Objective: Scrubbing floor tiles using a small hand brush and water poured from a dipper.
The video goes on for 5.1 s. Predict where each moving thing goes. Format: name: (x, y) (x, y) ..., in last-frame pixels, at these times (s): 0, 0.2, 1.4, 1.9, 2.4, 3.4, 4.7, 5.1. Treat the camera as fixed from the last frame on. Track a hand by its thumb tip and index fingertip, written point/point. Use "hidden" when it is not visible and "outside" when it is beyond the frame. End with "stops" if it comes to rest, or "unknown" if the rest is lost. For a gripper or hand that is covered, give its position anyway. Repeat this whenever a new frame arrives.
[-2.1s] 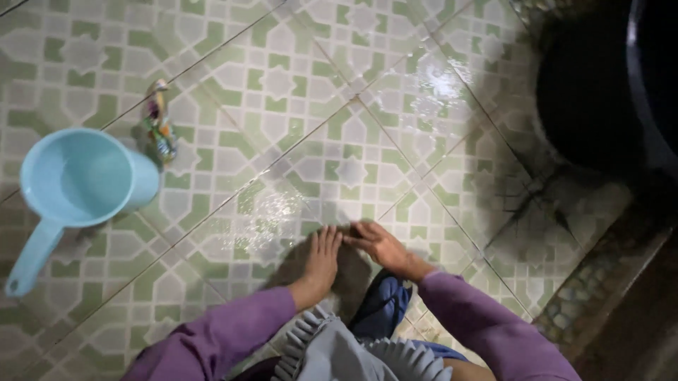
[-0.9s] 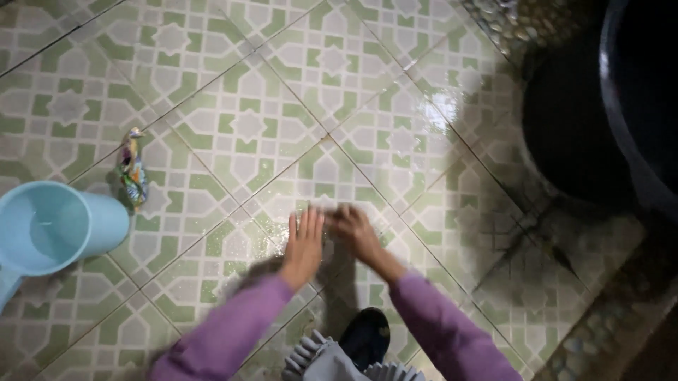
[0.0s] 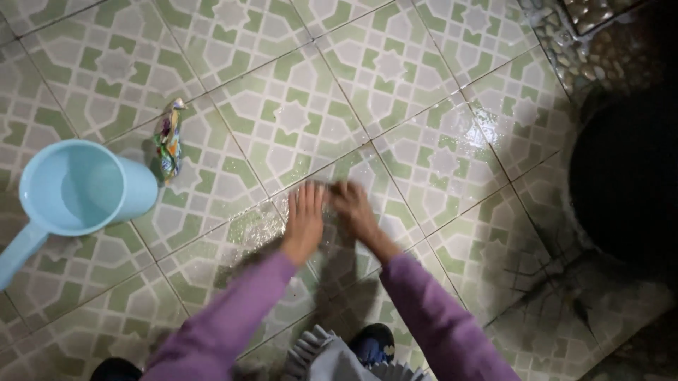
small brown scrub brush: (326, 192) (324, 143) (270, 139) (251, 165) (246, 173) (273, 129) (301, 132) (320, 182)
left hand: (315, 210)/(322, 187) (314, 170)/(319, 146) (268, 167)/(265, 138) (242, 197)/(245, 168) (241, 205)/(242, 172) (269, 151)/(270, 129) (293, 158)/(293, 133) (308, 197)/(315, 178)
right hand: (335, 201)/(326, 198) (332, 155)/(322, 152) (278, 150)/(263, 143) (261, 178)/(249, 175) (251, 184)/(243, 181) (274, 142)/(269, 137) (304, 150)/(302, 142) (324, 198)/(320, 186)

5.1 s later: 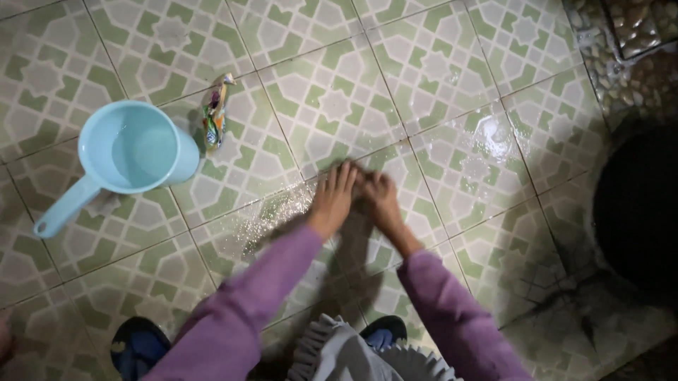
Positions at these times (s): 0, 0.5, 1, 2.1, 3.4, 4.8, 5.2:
small brown scrub brush: (358, 174) (364, 234) (412, 237) (493, 187) (416, 202) (335, 263) (346, 261)
left hand: (345, 187)/(355, 169) (348, 259)/(358, 237) (388, 250)/(405, 236) (467, 197)/(490, 186) (396, 223)/(411, 206) (312, 264)/(332, 251) (326, 263)/(339, 253)
right hand: (360, 190)/(358, 178) (372, 253)/(361, 238) (414, 255)/(411, 242) (485, 199)/(492, 189) (418, 217)/(416, 211) (334, 278)/(335, 269) (341, 291)/(342, 274)

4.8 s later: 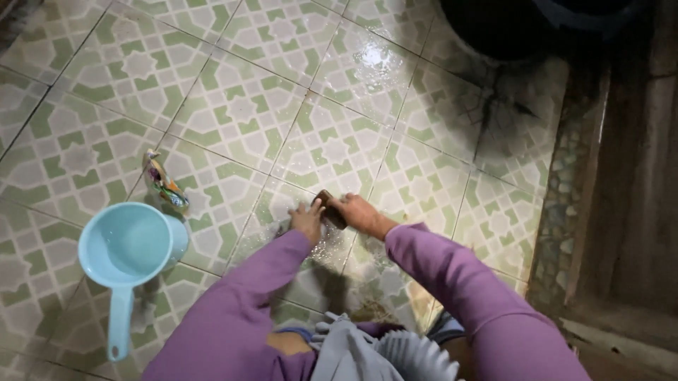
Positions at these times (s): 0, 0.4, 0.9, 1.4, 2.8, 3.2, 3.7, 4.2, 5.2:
small brown scrub brush: (331, 208) (335, 198) (387, 232) (421, 187) (456, 179) (461, 212) (464, 243) (496, 231) (530, 245)
left hand: (318, 227)/(324, 208) (324, 213)/(327, 202) (368, 247)/(377, 239) (404, 205)/(416, 188) (445, 193)/(455, 178) (454, 225)/(463, 209) (457, 267)/(461, 251) (495, 250)/(502, 234) (521, 253)/(533, 243)
right hand: (336, 213)/(331, 207) (349, 218)/(338, 206) (402, 246)/(392, 235) (421, 191)/(417, 186) (456, 189)/(452, 179) (457, 222)/(455, 214) (474, 259)/(467, 247) (495, 247)/(494, 233) (524, 255)/(530, 247)

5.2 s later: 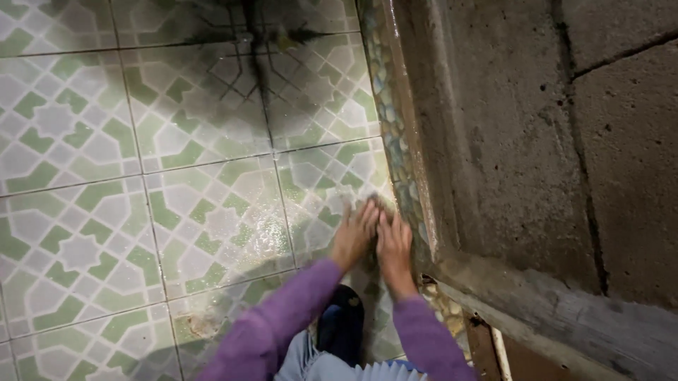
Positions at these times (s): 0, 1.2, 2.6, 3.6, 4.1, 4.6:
small brown scrub brush: (379, 215) (382, 194) (356, 179) (285, 188) (270, 140) (255, 153)
left hand: (371, 232)/(381, 211) (375, 214)/(383, 195) (353, 198)/(356, 179) (286, 198)/(289, 186) (266, 162)/(265, 141) (247, 172)/(248, 152)
right hand: (379, 228)/(380, 216) (385, 215)/(380, 200) (359, 185)/(354, 171) (290, 202)/(285, 189) (279, 151)/(268, 140) (273, 166)/(251, 152)

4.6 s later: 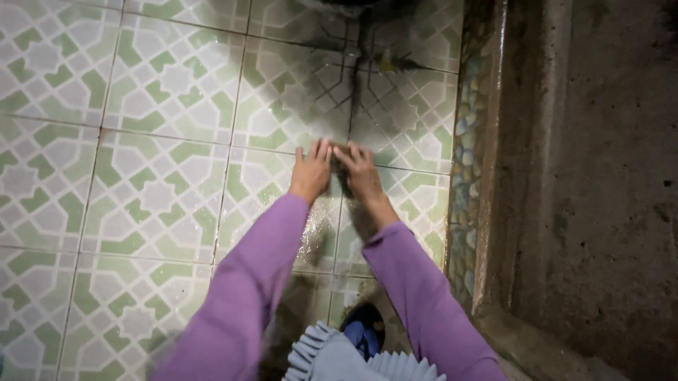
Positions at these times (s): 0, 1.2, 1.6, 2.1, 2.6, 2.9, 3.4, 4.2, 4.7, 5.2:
small brown scrub brush: (338, 151) (285, 259) (265, 239) (205, 228) (160, 278) (137, 291) (106, 301) (36, 364) (41, 329) (58, 345)
left hand: (326, 166)/(332, 148) (279, 279)/(282, 257) (256, 255)/(263, 235) (200, 248)/(211, 230) (176, 309)/(174, 281) (146, 308)/(144, 290) (115, 309)/(102, 294) (41, 380)/(21, 366) (57, 343)/(33, 329) (74, 364)/(54, 351)
right hand: (349, 168)/(335, 149) (293, 274)/(281, 261) (274, 252)/(257, 245) (218, 245)/(202, 236) (158, 290)/(148, 289) (151, 296)/(131, 295) (113, 314)/(91, 312) (43, 366)/(38, 370) (54, 329)/(33, 333) (74, 346)/(56, 348)

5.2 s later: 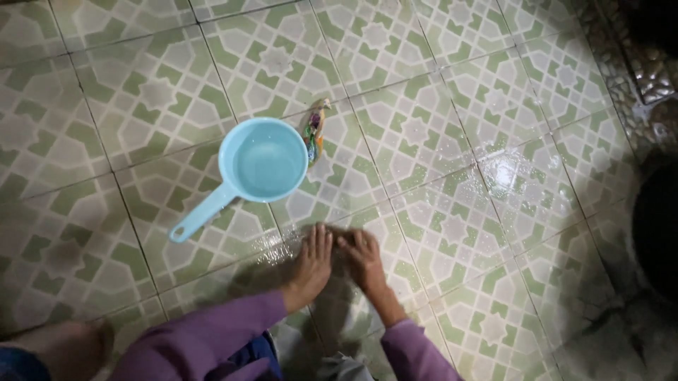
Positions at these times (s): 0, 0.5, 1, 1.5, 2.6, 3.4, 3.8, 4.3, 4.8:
small brown scrub brush: (337, 235) (350, 190) (389, 180) (387, 218) (382, 250) (385, 310) (430, 293) (406, 360) (403, 359)
left hand: (328, 255)/(330, 234) (351, 213)/(342, 187) (384, 187)/(383, 173) (381, 228)/(378, 217) (379, 245)/(374, 239) (384, 307)/(376, 301) (423, 280)/(416, 275) (395, 348)/(393, 343) (402, 353)/(390, 350)
right hand: (342, 247)/(336, 236) (354, 203)/(350, 189) (386, 194)/(390, 180) (386, 230)/(384, 216) (379, 256)/(373, 246) (383, 317)/(386, 319) (429, 304)/(424, 302) (405, 370)/(411, 366) (394, 370)/(401, 370)

